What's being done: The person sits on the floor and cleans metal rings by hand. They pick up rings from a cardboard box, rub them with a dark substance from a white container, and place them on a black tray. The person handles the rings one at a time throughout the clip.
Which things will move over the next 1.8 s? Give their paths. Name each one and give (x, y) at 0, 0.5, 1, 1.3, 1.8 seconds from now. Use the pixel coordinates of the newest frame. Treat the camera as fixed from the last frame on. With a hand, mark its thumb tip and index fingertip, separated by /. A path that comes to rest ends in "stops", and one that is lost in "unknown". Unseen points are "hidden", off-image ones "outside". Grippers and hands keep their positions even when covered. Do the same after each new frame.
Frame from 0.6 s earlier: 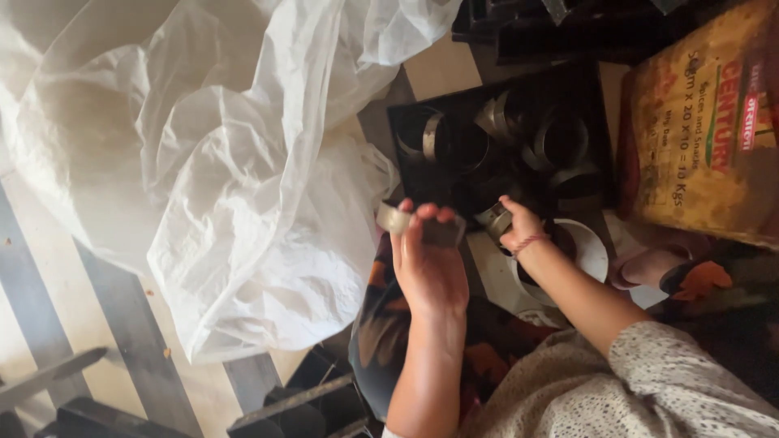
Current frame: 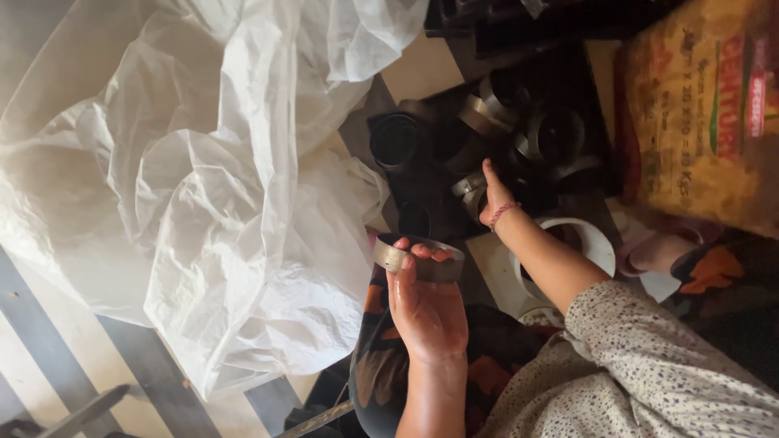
oval metal ring: (417, 258) (426, 241) (435, 245) stops
round metal ring: (484, 202) (482, 210) (482, 208) (472, 211) (508, 209)
left hand: (405, 264)/(403, 247) (407, 247)/(416, 234) (410, 243)/(421, 234) stops
right hand: (486, 163)/(488, 174) (488, 192)/(480, 197) (492, 192)/(489, 192) (483, 199)/(476, 201) (516, 191)/(519, 186)

